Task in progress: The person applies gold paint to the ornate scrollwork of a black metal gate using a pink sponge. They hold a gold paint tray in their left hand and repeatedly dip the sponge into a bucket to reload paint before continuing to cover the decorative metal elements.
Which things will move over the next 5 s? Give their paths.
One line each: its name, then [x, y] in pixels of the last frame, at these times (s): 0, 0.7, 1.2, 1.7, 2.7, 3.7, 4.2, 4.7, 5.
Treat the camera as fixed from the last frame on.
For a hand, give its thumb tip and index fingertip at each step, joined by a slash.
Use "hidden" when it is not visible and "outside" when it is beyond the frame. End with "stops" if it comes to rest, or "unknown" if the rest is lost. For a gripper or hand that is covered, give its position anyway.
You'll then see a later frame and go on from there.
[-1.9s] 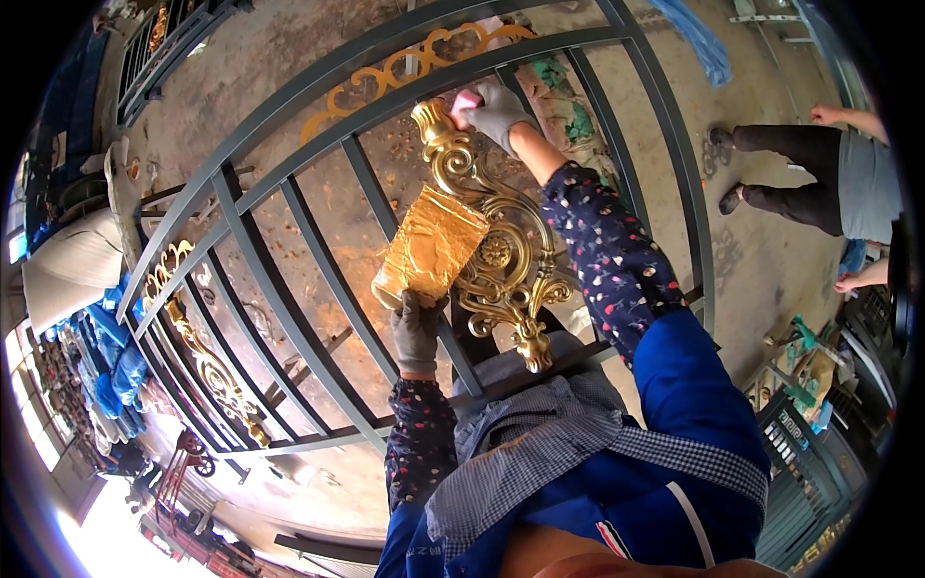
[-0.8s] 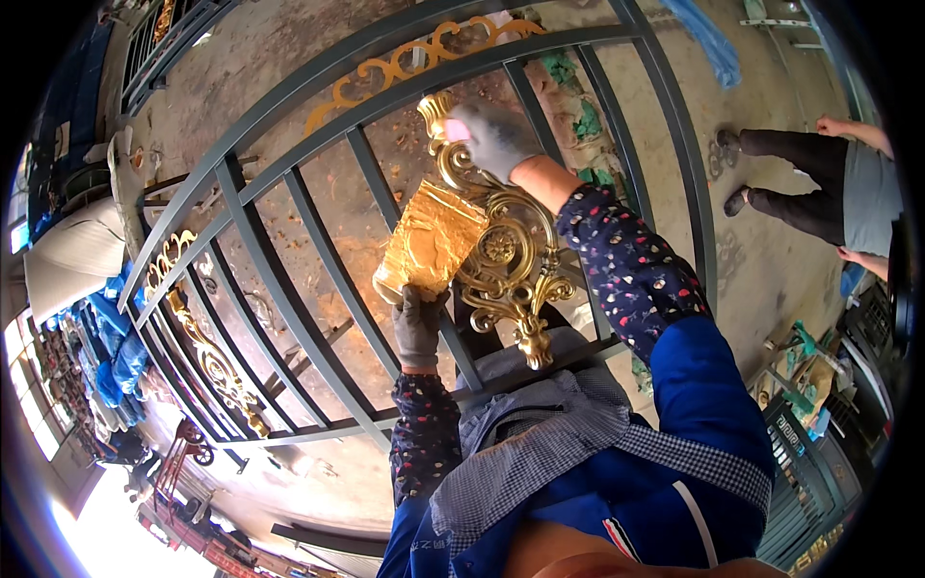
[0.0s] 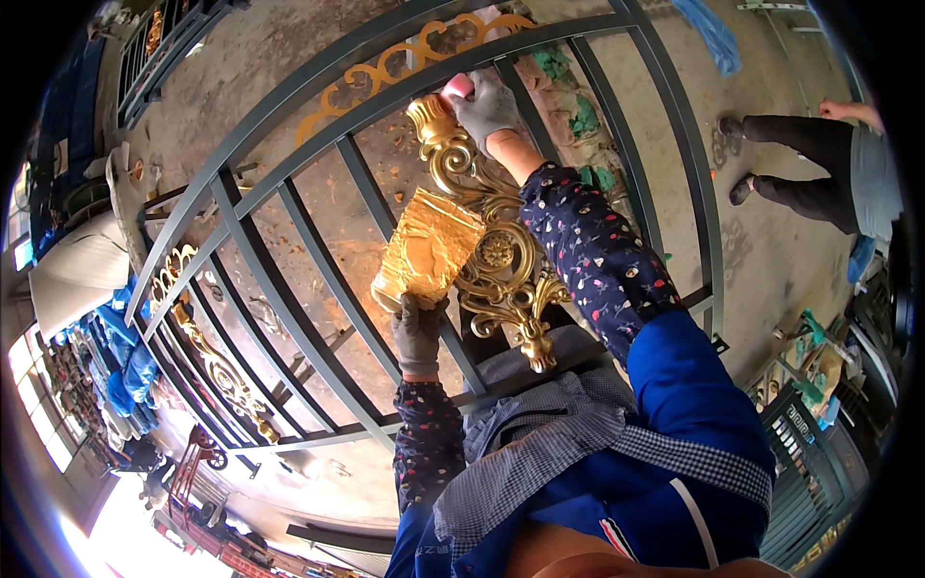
pink sponge: [458, 88] [479, 138] [460, 144] [469, 155] [494, 182] [549, 350] [568, 399] [575, 382] [592, 397]
gold paint tray: [429, 251] [429, 250] [429, 246] [429, 272] [418, 312] [430, 375] [439, 391] [440, 371] [449, 346]
left hand: [407, 297]/[422, 286] [403, 297]/[417, 283] [403, 295]/[413, 275] [413, 323]/[421, 299] [406, 360]/[413, 336] [411, 419]/[420, 386] [420, 432]/[426, 399] [440, 410]/[434, 387] [440, 389]/[427, 360]
right hand: [452, 93]/[464, 81] [476, 145]/[478, 125] [474, 145]/[461, 133] [476, 156]/[464, 141] [501, 188]/[488, 171] [544, 359]/[548, 319] [556, 410]/[569, 388] [557, 395]/[574, 371] [576, 408]/[602, 383]

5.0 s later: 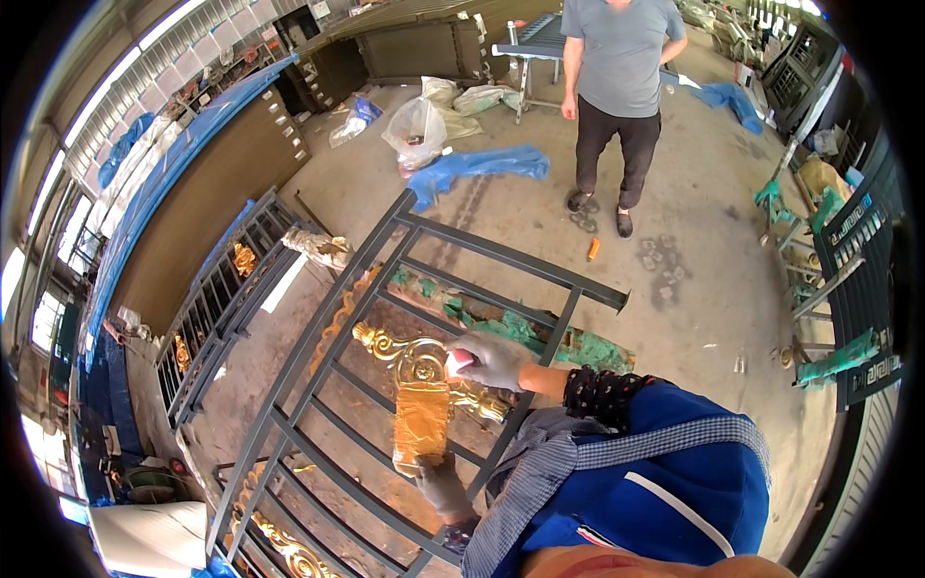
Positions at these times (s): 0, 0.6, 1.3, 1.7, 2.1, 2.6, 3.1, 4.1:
pink sponge: [460, 361] [450, 362] [443, 375] [429, 382] [411, 398] [428, 407] [409, 324] [381, 332]
gold paint tray: [422, 426] [424, 415] [423, 411] [417, 409] [417, 413] [420, 399] [422, 409] [423, 425]
left hand: [431, 455]/[421, 449] [437, 442]/[423, 434] [433, 438]/[431, 429] [420, 438]/[425, 426] [424, 438]/[432, 428] [425, 430]/[435, 422] [423, 440]/[428, 433] [425, 455]/[431, 449]
right hand: [461, 375]/[450, 348] [450, 374]/[446, 354] [447, 377]/[441, 361] [439, 385]/[421, 368] [421, 399]/[401, 389] [435, 404]/[417, 399] [409, 326]/[405, 313] [388, 332]/[377, 330]

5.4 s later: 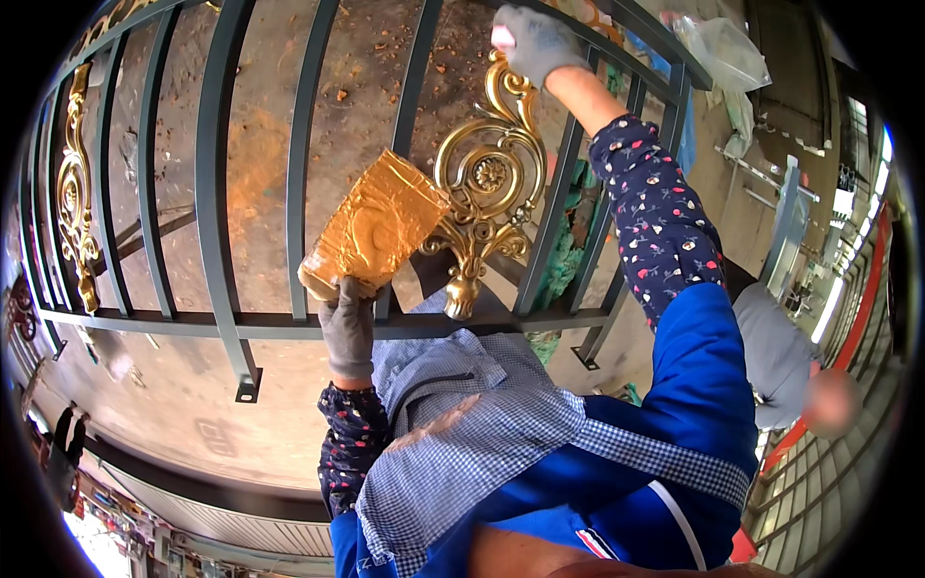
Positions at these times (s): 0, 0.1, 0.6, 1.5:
pink sponge: [502, 36] [485, 34] [495, 102] [498, 103]
right hand: [504, 41]/[501, 27] [490, 36]/[489, 22] [500, 108]/[489, 92] [502, 112]/[491, 94]

